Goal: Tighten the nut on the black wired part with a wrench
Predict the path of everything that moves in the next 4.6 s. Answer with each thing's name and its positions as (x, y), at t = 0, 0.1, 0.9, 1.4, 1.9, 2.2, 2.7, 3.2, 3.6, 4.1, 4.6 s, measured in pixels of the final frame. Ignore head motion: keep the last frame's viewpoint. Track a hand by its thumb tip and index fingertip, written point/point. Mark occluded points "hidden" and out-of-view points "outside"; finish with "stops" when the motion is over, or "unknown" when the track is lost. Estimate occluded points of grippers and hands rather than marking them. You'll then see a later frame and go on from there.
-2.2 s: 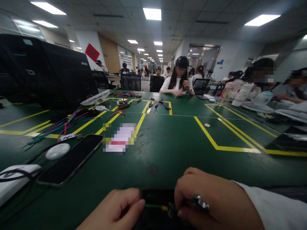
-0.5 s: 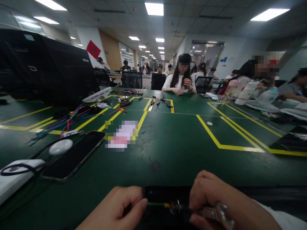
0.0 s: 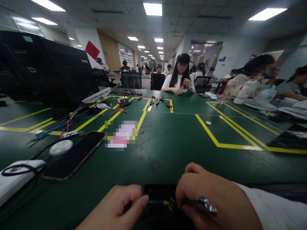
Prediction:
silver open-end wrench: (195, 204) (193, 202) (201, 206) (193, 199) (203, 206) (199, 202) (195, 193) (199, 205) (198, 204) (200, 193) (198, 204)
right hand: (193, 207)/(183, 210) (194, 204)/(184, 208) (194, 209)/(193, 213) (191, 204)/(183, 205) (196, 211)/(194, 210) (176, 202)/(180, 199) (191, 203)/(190, 201) (186, 209)/(193, 209) (190, 209)/(190, 210) (190, 197)/(194, 199) (187, 205)/(187, 205)

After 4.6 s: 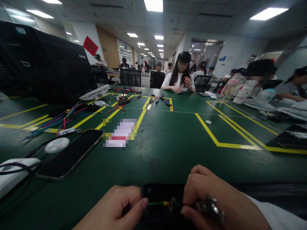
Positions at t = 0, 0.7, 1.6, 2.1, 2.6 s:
silver open-end wrench: (200, 206) (206, 204) (198, 199) (204, 190) (200, 201)
right hand: (188, 206)/(188, 207) (189, 205)/(196, 207) (188, 207)/(191, 208) (192, 192)/(198, 197) (191, 207)/(193, 208)

